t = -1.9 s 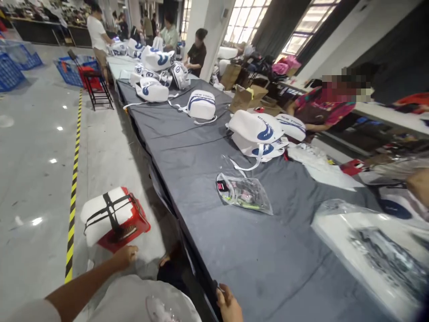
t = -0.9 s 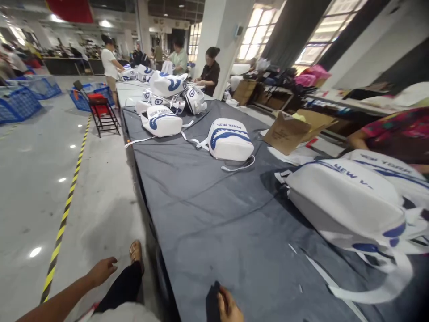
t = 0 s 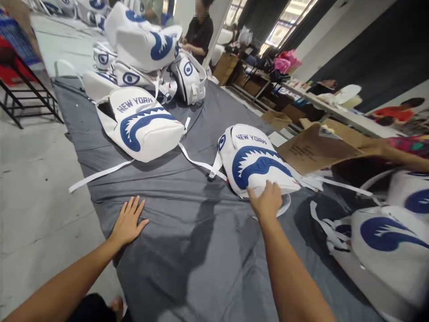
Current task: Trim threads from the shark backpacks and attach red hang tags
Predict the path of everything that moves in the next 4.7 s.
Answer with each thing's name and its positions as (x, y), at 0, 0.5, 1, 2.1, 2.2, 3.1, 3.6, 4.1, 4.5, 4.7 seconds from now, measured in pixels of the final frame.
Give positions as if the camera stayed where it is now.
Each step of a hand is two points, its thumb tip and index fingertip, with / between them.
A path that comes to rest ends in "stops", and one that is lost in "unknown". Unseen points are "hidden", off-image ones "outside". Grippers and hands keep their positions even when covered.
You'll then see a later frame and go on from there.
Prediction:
white shark backpack: (255, 161) (252, 191) (253, 276) (193, 223) hidden hidden hidden (171, 241) (171, 237) (167, 237)
clear plastic bag of tags: outside outside outside outside outside outside hidden outside (298, 299) (289, 284)
left hand: (148, 222)/(146, 203) (144, 231)/(151, 213) (170, 202)/(173, 191) (121, 228)/(124, 232) unknown
right hand: (250, 190)/(268, 184) (241, 221)/(256, 214) outside outside outside outside unknown

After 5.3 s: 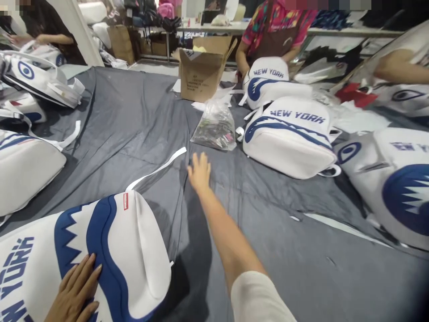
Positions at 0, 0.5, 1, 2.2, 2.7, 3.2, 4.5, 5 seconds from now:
white shark backpack: (80, 264) (78, 246) (69, 255) (107, 254) (107, 254) (107, 254) (88, 273) (120, 277)
left hand: (95, 300)/(102, 270) (95, 290)/(97, 258) outside/(94, 293) outside outside outside outside outside/(11, 252)
right hand: (194, 170)/(198, 158) outside outside outside unknown

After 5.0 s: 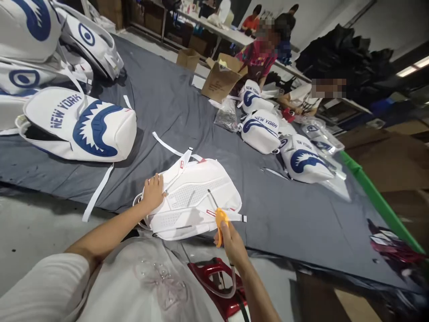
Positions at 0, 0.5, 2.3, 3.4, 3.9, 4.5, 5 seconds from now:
white shark backpack: (193, 199) (193, 203) (199, 188) (208, 190) (213, 186) (213, 187) (207, 186)
orange air blow gun: (221, 223) hidden (264, 243) (204, 243) (213, 245) (178, 240) (186, 251)
left hand: (165, 192)/(161, 176) (165, 178)/(167, 188) (204, 201)/(204, 201) (185, 178)/(192, 191) (188, 173)/(198, 186) (191, 175)/(198, 187) (185, 218)/(204, 212)

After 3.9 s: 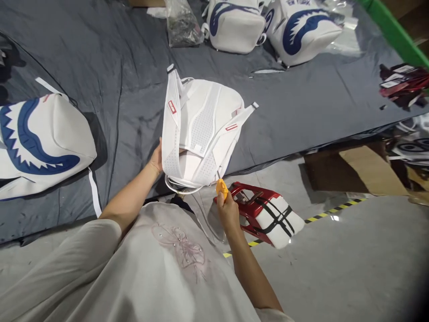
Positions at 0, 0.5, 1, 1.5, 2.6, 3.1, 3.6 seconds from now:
white shark backpack: (202, 132) (199, 134) (197, 134) (232, 107) (220, 137) (209, 133) (204, 130)
orange air blow gun: (222, 189) (188, 204) (200, 207) (216, 206) (219, 187) (220, 178) (223, 181)
left hand: (164, 138)/(182, 144) (168, 138)/(182, 146) (187, 180)/(201, 164) (197, 133)/(195, 126) (224, 164)/(232, 162) (208, 132)/(214, 130) (206, 124)/(209, 126)
right hand: (221, 190)/(220, 189) (192, 213)/(194, 212) (200, 210)/(199, 209) (215, 211)/(212, 200) unknown

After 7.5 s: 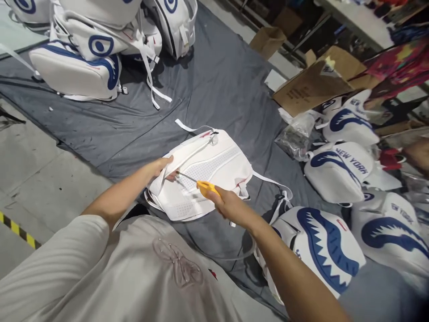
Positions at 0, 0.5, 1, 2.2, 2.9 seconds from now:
white shark backpack: (201, 175) (200, 174) (204, 177) (210, 177) (217, 175)
orange air blow gun: (208, 189) (248, 200) (250, 248) hidden (205, 252)
left hand: (174, 155)/(179, 169) (203, 189)/(206, 174) (196, 188)/(199, 192) (176, 165)/(186, 176) (185, 164)/(195, 177)
right hand: (214, 181)/(214, 183) (254, 194)/(254, 200) (263, 241)/(253, 243) unknown

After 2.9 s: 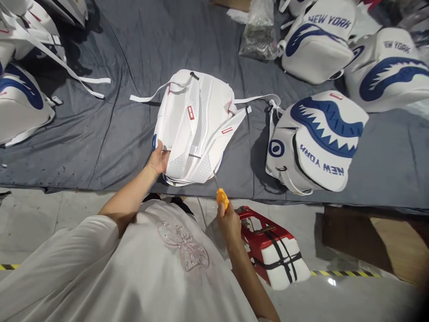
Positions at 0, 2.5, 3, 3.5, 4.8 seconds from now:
white shark backpack: (194, 128) (220, 157) (204, 148) (210, 149) (219, 139)
orange air blow gun: (222, 199) hidden (222, 174) (212, 184) (262, 187)
left hand: (159, 139)/(178, 144) (239, 170)/(232, 170) (213, 137)/(212, 138) (224, 135)/(216, 139) (226, 138)/(216, 141)

